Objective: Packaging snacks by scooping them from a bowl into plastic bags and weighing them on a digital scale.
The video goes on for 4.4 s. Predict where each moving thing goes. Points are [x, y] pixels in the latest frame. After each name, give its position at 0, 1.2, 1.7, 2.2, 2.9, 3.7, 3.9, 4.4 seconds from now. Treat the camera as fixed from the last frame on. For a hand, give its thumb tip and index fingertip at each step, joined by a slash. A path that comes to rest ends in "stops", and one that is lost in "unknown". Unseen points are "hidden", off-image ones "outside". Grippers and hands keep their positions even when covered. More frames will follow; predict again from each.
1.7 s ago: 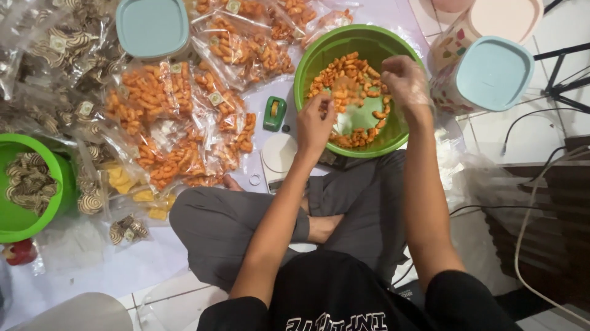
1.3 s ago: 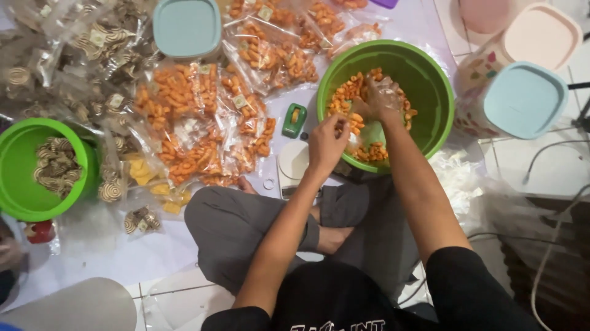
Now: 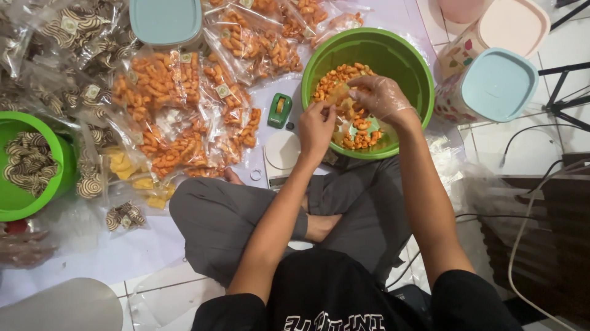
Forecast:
left hand: [335, 108]/[333, 109] [329, 115]/[328, 115] [327, 113]/[324, 119] [327, 113]/[325, 117] stops
right hand: [353, 95]/[351, 86] [349, 118]/[349, 108] [352, 113]/[358, 92] [372, 99]/[372, 92] [362, 137]/[358, 129] [378, 107]/[374, 104] [339, 147]/[345, 140] [338, 152]/[343, 146]

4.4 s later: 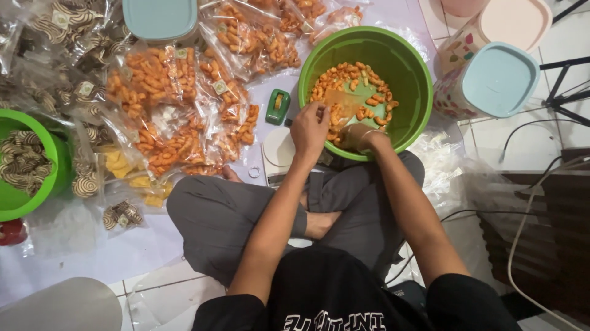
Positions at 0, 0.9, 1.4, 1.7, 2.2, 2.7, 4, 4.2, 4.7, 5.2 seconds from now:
clear plastic snack bag: [340, 109] [338, 110] [345, 116] [352, 104] [336, 108] [325, 104] [280, 133] stops
left hand: [327, 110]/[325, 113] [331, 110]/[328, 119] [328, 109]/[327, 118] [322, 105]/[317, 107] [327, 131]/[333, 112] [313, 122]/[309, 106] [274, 126]/[270, 131] [267, 120]/[260, 131] [267, 120]/[260, 130] [267, 127]/[267, 129]
right hand: [336, 150]/[341, 144] [360, 101]/[354, 96] [344, 132]/[349, 130] [361, 110]/[365, 104] [373, 98]/[376, 93] [337, 100]/[342, 98] [343, 113]/[339, 117] [348, 111]/[342, 115] [346, 112]/[341, 116] [331, 119]/[337, 118]

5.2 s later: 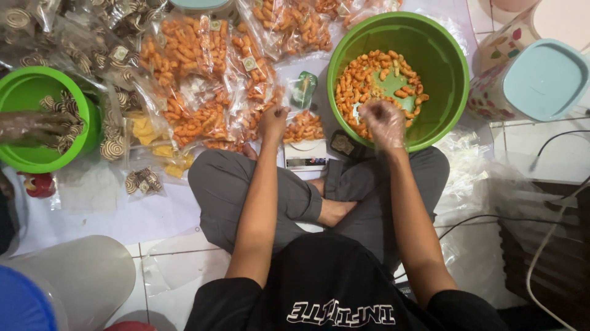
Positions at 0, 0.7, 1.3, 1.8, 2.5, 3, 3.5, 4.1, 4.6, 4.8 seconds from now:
clear plastic snack bag: [302, 116] [294, 100] [302, 110] [303, 111] [302, 110] [307, 123] [319, 120] [322, 130] stops
left hand: [289, 110]/[288, 112] [272, 101]/[274, 102] [284, 109]/[286, 110] [286, 109]/[287, 110] [296, 114]/[296, 113] [300, 125]/[304, 122] [298, 113]/[288, 105] [303, 124]/[314, 133] [303, 120]/[306, 135] [305, 122]/[307, 136]
right hand: [358, 108]/[364, 107] [344, 142]/[346, 143] [340, 139]/[344, 141] [338, 140]/[338, 141] [354, 124]/[351, 121] [321, 122]/[325, 121] [331, 118]/[328, 115] [334, 126]/[336, 123] [328, 121]/[327, 125] [324, 126]/[324, 127]

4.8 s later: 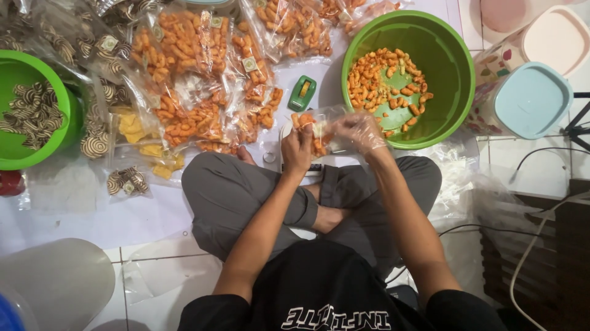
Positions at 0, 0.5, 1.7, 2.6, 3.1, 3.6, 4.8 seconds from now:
clear plastic snack bag: [321, 132] [323, 130] [336, 129] [360, 123] [347, 144] [350, 150] [343, 148]
left hand: [310, 124]/[309, 138] [292, 117]/[304, 114] [303, 123]/[313, 116] [358, 147]/[353, 118] [333, 124]/[341, 124] [318, 118]/[333, 117] [323, 123]/[329, 119]
right hand: [327, 129]/[327, 131] [372, 96]/[354, 116] [364, 118]/[372, 117] [360, 118]/[364, 121] [380, 116]/[382, 105] [388, 128]/[386, 126] [381, 123]/[382, 118]

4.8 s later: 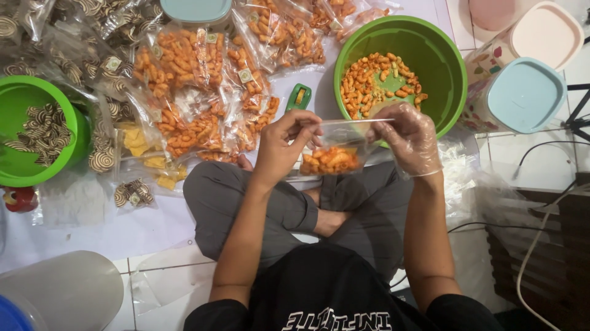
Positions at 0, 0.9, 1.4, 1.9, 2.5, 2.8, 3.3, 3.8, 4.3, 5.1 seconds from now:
clear plastic snack bag: [336, 150] [337, 138] [333, 153] [328, 152] [330, 155] [335, 148] [342, 144] [329, 154] [363, 118] [351, 120]
left hand: [314, 127]/[320, 122] [315, 127]/[313, 108] [311, 122]/[314, 124] [299, 134]/[310, 133] [311, 134]/[315, 125] [323, 138]/[317, 128] [336, 137]/[334, 136] [328, 142]/[329, 140] [275, 104]/[273, 101] [299, 95]/[294, 105]
right hand: [373, 123]/[373, 119] [364, 130]/[370, 111] [372, 120]/[369, 128] [377, 134]/[372, 132] [358, 138]/[363, 120] [357, 133]/[361, 129] [348, 145]/[357, 124] [338, 144]/[340, 133] [375, 119]/[377, 119] [367, 114]/[369, 115]

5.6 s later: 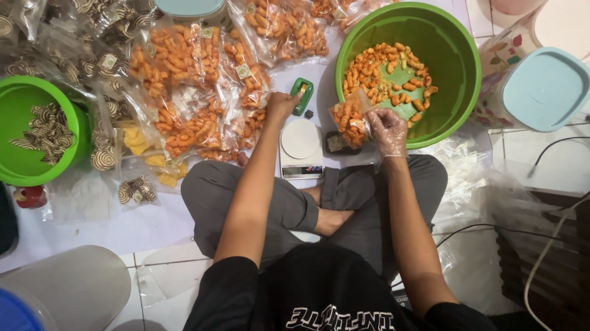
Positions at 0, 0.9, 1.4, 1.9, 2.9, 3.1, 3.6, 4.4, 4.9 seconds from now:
clear plastic snack bag: [352, 120] [352, 121] [351, 120] [350, 120] [351, 120] [345, 119] [339, 131] [336, 138] [333, 143]
left hand: [302, 95]/[298, 104] [295, 101]/[288, 105] [293, 108]/[291, 111] [291, 113]/[290, 114] [315, 120]/[316, 119] [329, 129]/[328, 127] [335, 132]/[335, 131] [334, 130]/[331, 133] [335, 133]/[316, 99]
right hand: [368, 112]/[371, 114] [368, 114]/[370, 116] [366, 113]/[368, 114] [366, 113]/[368, 114] [365, 115]/[366, 116] [354, 122]/[355, 115] [349, 129]/[343, 124] [340, 136]/[337, 132] [343, 135]/[342, 134]

